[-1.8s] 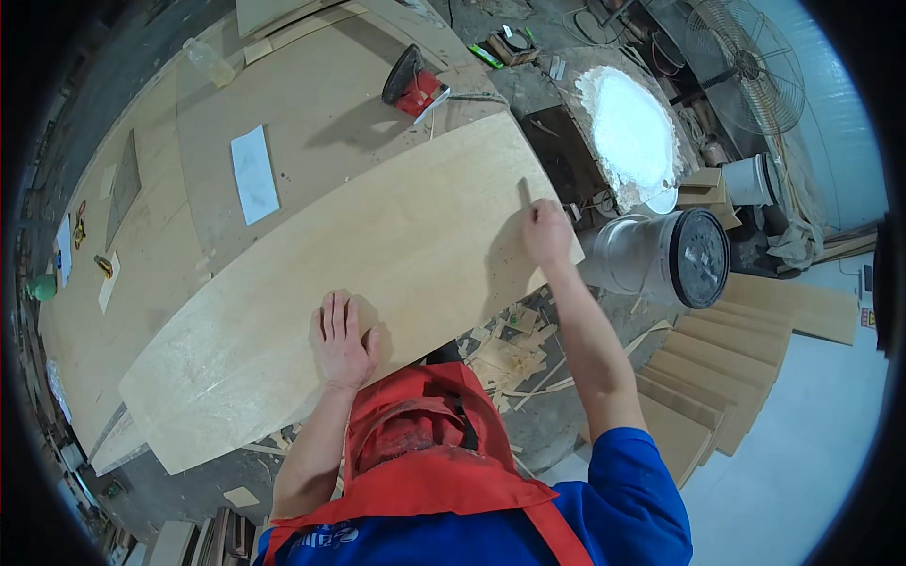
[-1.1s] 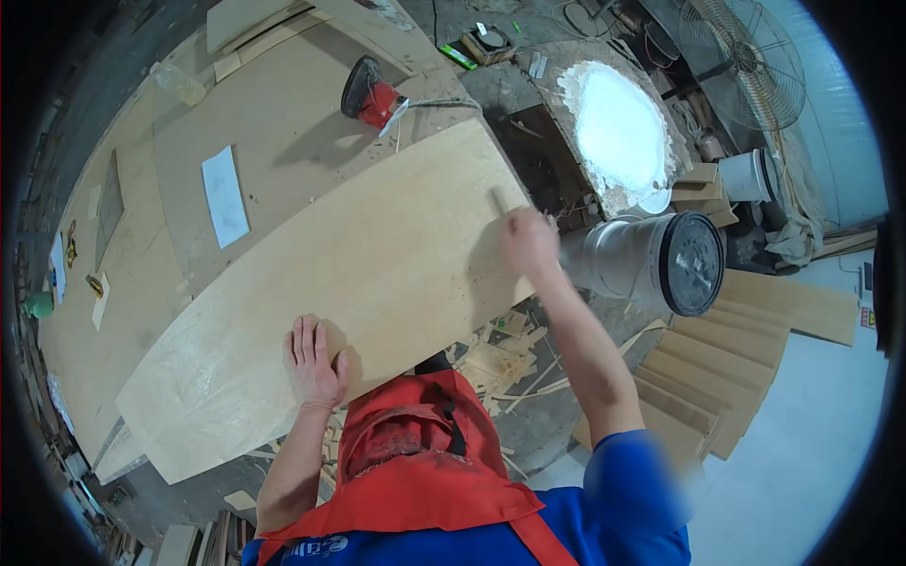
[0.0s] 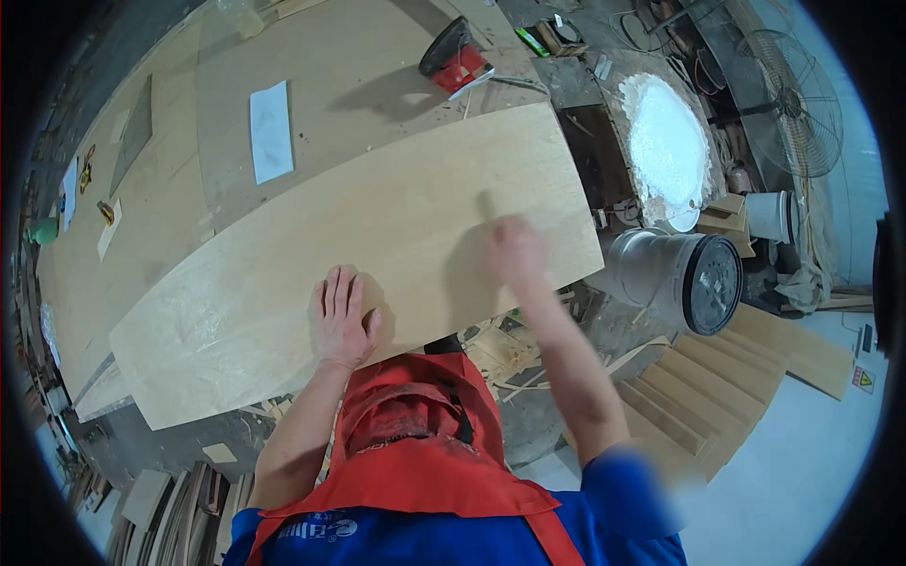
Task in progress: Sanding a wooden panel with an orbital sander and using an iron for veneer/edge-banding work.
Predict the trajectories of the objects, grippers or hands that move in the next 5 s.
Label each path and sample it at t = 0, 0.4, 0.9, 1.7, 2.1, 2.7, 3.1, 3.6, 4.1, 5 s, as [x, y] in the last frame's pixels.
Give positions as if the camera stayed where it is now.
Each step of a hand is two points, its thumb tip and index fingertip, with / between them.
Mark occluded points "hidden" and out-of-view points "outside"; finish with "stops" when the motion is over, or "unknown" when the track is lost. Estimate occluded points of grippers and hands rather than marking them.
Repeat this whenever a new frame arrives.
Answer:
thin metal scraper blade: [487, 208] [418, 237] [337, 279] [326, 274] [334, 270] [251, 316] [225, 328] [209, 333] [199, 335] [172, 358]
left hand: [373, 314]/[357, 277] [381, 311]/[360, 273] [254, 339]/[226, 318] [246, 342]/[221, 320] [250, 343]/[224, 321] [181, 367]/[161, 352] [183, 367]/[163, 352] [171, 377]/[153, 358] [154, 382]/[138, 367] [126, 384]/[125, 380]
right hand: [487, 235]/[491, 233] [430, 260]/[437, 257] [365, 291]/[373, 286] [335, 300]/[341, 297] [327, 297]/[335, 292] [262, 337]/[271, 333] [243, 345]/[247, 338] [215, 351]/[222, 348] [206, 352]/[211, 349] [176, 371]/[180, 371]

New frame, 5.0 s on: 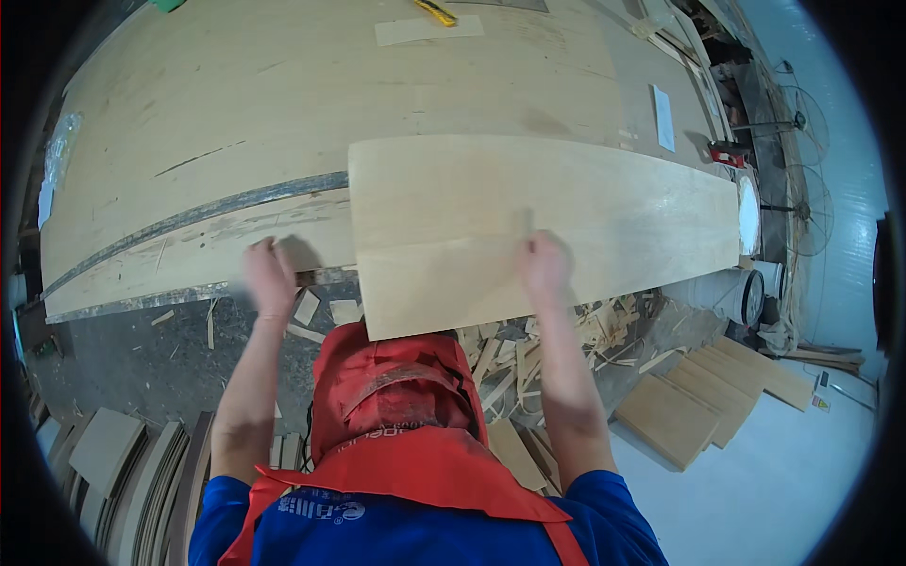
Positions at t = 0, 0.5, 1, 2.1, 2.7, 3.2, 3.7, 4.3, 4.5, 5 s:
thin metal scraper blade: [525, 224] [473, 225] [366, 245] [482, 222] [446, 226] [484, 224] [551, 218] [652, 227] [588, 222] [637, 220]
left hand: [278, 248]/[273, 240] [260, 239]/[259, 250] [261, 240]/[260, 251] [261, 240]/[259, 250] [258, 242]/[257, 256] [377, 237]/[361, 210] unknown
right hand: [523, 242]/[525, 244] [460, 246]/[464, 249] [395, 258]/[399, 261] [479, 244]/[483, 246] [449, 251]/[456, 253] [490, 249]/[496, 245] [556, 242]/[560, 237] [640, 235]/[643, 235] [603, 240]/[604, 238] [644, 235]/[641, 230]

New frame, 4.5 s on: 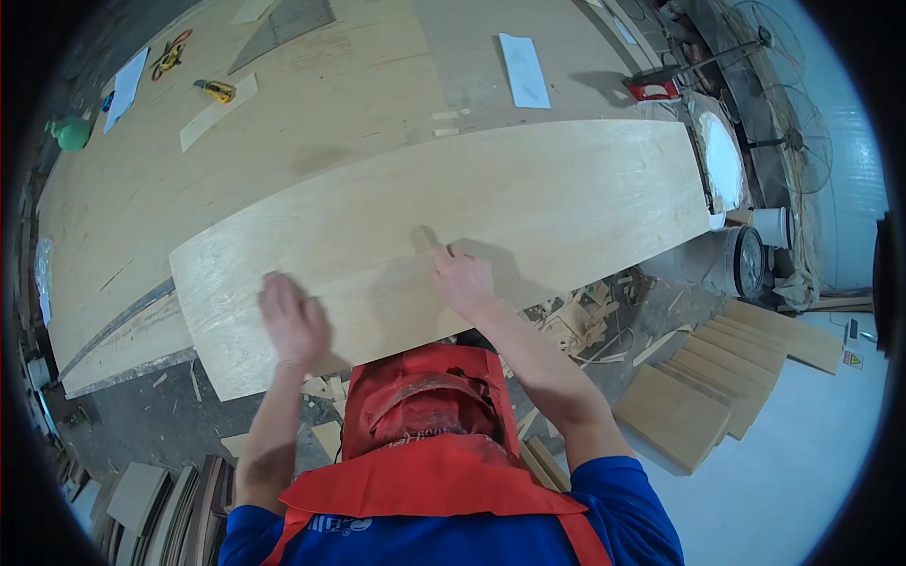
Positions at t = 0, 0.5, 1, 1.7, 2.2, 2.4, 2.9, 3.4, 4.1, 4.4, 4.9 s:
thin metal scraper blade: [428, 241] [508, 216] [560, 202] [682, 179] [680, 173] [685, 173] [708, 175] [688, 174] [664, 175] [644, 183] [667, 174]
left hand: [311, 300]/[286, 274] [449, 269]/[421, 241] [440, 275]/[416, 246] [577, 211]/[562, 184] [582, 197]/[567, 175] [581, 199]/[567, 177] [580, 197]/[568, 174] [580, 200]/[566, 177] [533, 224]/[511, 205] [529, 226]/[504, 207] [534, 227]/[512, 207]
right hand: [452, 257]/[460, 253] [515, 234]/[515, 227] [568, 223]/[572, 220] [665, 189]/[664, 191] [670, 191]/[671, 191] [676, 188]/[677, 190] [695, 186]/[696, 187] [680, 192]/[680, 191] [657, 192]/[655, 190] [641, 205]/[639, 199] [667, 182]/[663, 183]

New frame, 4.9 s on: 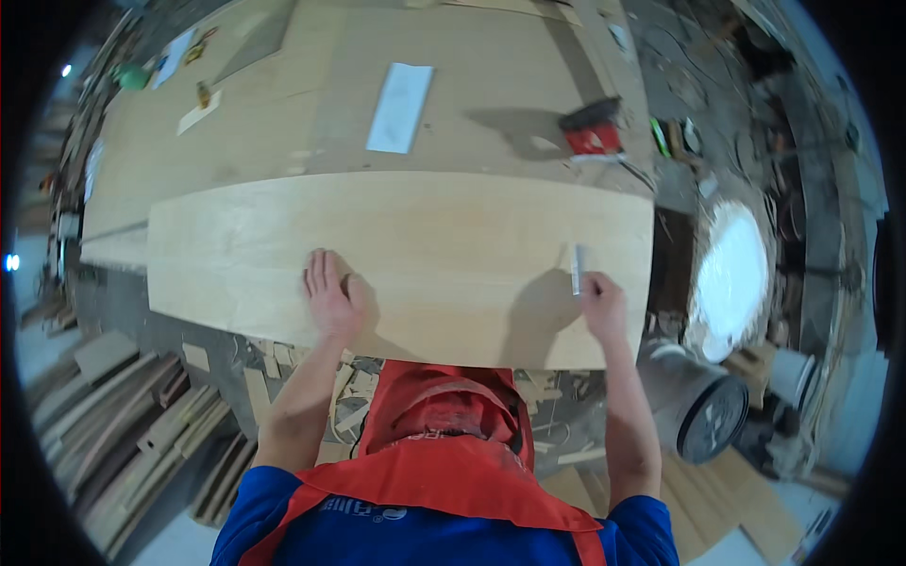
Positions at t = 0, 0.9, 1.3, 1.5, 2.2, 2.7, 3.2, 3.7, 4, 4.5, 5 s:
long light wooden panel: [396, 266] [362, 234] [359, 233] [336, 290] [372, 371] [494, 415] [539, 529] outside outside outside outside
thin metal scraper blade: [576, 269] [458, 89] [458, 89] hidden hidden hidden hidden hidden hidden hidden hidden
left hand: [347, 277]/[324, 252] [241, 313]/[237, 322] [248, 321]/[269, 302] [250, 339]/[272, 314] [328, 276]/[356, 272] [587, 382]/[588, 402] [608, 555]/[591, 562] outside outside outside outside
right hand: [587, 280]/[585, 280] [389, 158]/[408, 152] [356, 186]/[393, 175] [344, 302]/[377, 279] [439, 510]/[458, 514] [449, 542]/[459, 547] [445, 557]/[449, 563] [446, 563]/[446, 564] [443, 560]/[440, 559] [438, 564]/[433, 561] outside/[428, 564]

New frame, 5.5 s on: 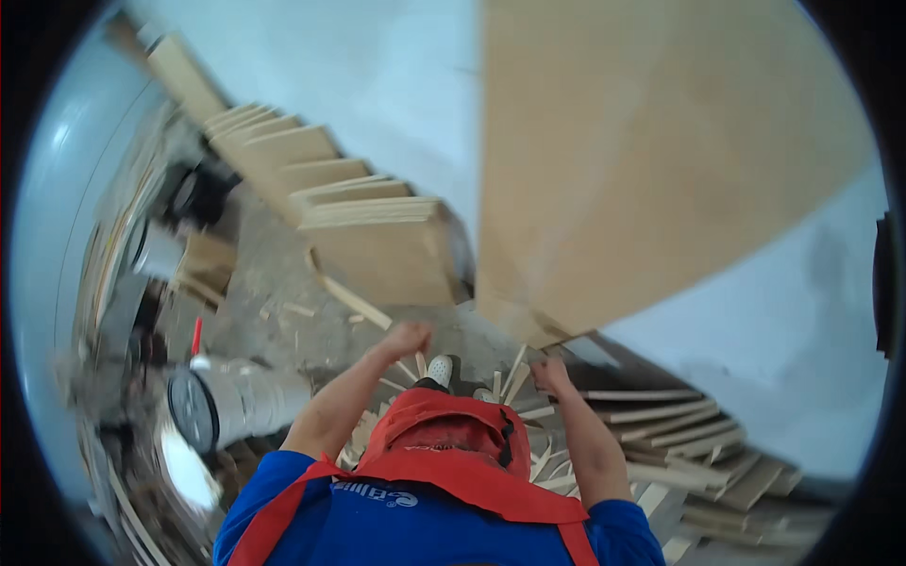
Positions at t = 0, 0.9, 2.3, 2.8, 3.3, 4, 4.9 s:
long light wooden panel: [187, 81] [187, 81] [187, 81] [187, 81] [201, 71] [165, 79] [133, 127]
left hand: [430, 324]/[427, 344] [281, 350]/[289, 363] [189, 171]/[196, 178] [193, 118]/[199, 121] [209, 113]/[215, 113] [188, 110]/[201, 108] unknown
right hand: [532, 360]/[537, 366] [336, 295]/[350, 306] [214, 92]/[222, 95] [226, 73]/[233, 75] [217, 80]/[219, 86] [173, 99]/[181, 99] [129, 153]/[129, 166]

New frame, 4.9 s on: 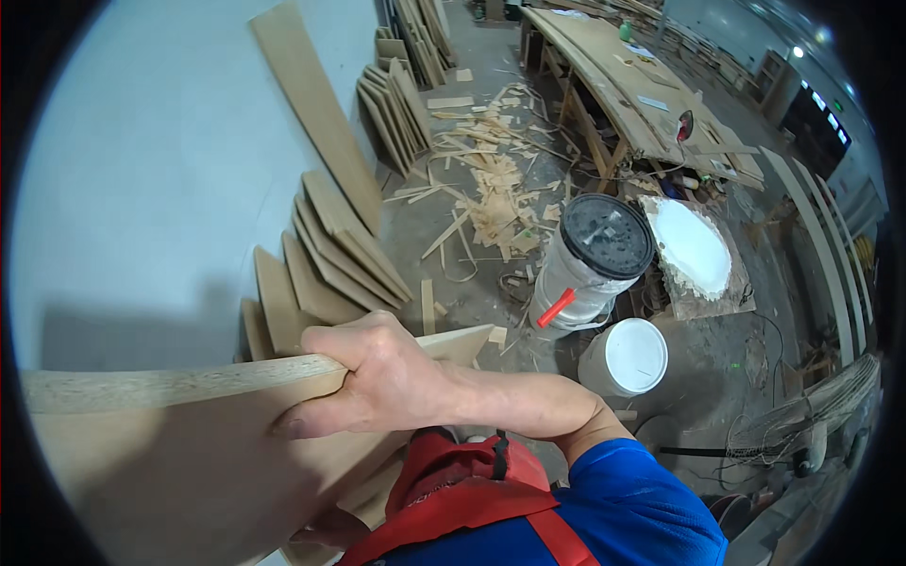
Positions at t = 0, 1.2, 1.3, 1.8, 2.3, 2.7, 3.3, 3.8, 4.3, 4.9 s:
long light wooden panel: [212, 460] [453, 7] [468, 4] [572, 14] [610, 55] [614, 64] [621, 65] [636, 41] stops
red electric iron: [685, 127] [685, 127] [685, 127] [685, 127] [685, 127] [685, 127] [685, 127] [685, 127] [685, 145] [696, 172]
right hand: [292, 422]/[331, 378] [502, 13]/[510, 21] [509, 13]/[517, 22] [572, 33]/[572, 40] [581, 92]/[575, 96] [579, 100]/[573, 100] [590, 112]/[581, 113] [609, 112]/[600, 113] [679, 154]/[680, 160] [700, 178]/[704, 188]

